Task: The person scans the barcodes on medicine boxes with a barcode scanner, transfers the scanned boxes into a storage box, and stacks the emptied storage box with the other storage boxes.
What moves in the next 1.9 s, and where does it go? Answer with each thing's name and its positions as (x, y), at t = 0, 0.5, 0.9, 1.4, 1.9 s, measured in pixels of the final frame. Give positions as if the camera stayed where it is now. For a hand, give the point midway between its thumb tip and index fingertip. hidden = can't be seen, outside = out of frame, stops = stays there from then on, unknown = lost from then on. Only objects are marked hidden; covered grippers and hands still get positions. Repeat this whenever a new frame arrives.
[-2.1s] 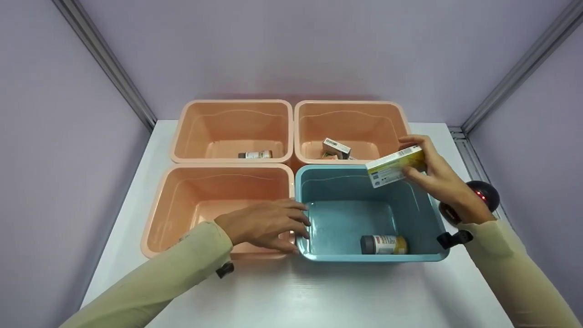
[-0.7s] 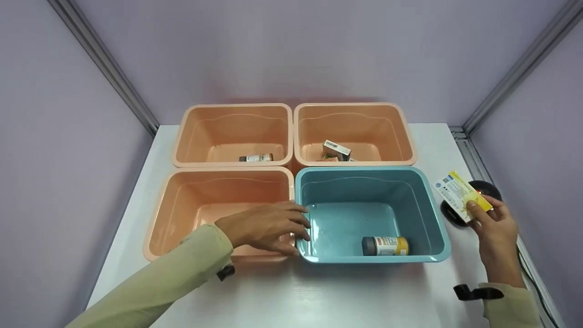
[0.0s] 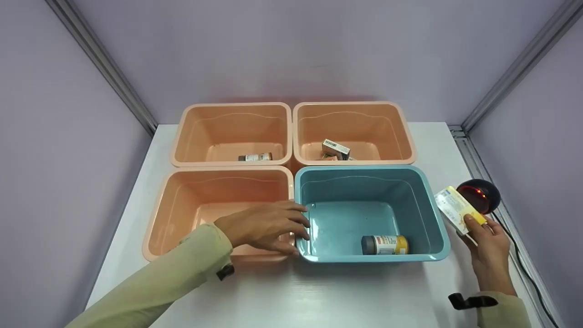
yellow and white medicine box: (460, 210) (455, 211) (458, 200) (425, 140) hidden
right hand: (467, 212) (460, 214) (467, 201) (437, 141) unknown

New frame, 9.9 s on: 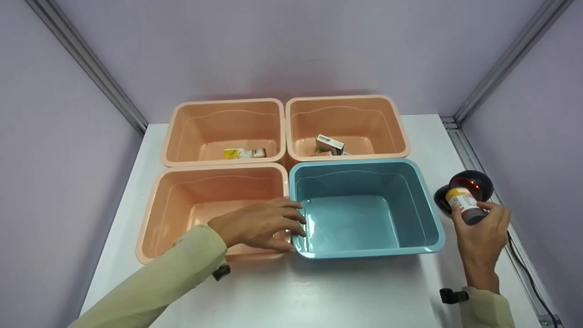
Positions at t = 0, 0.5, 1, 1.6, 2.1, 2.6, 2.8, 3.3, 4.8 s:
right hand: (467, 205) (476, 190) (473, 187) (473, 194) (474, 192) (476, 193) (477, 193) (476, 192) (475, 202)

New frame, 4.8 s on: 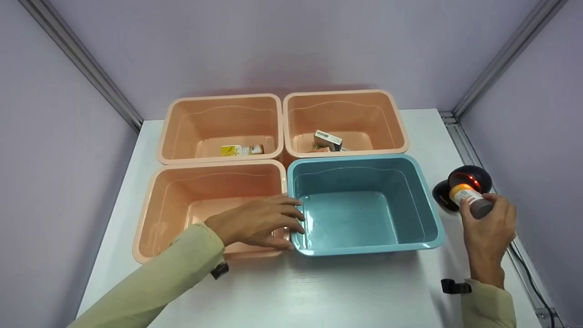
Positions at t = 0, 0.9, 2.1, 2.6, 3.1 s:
right hand: (474, 198) (468, 198) (474, 182) (475, 180) unknown

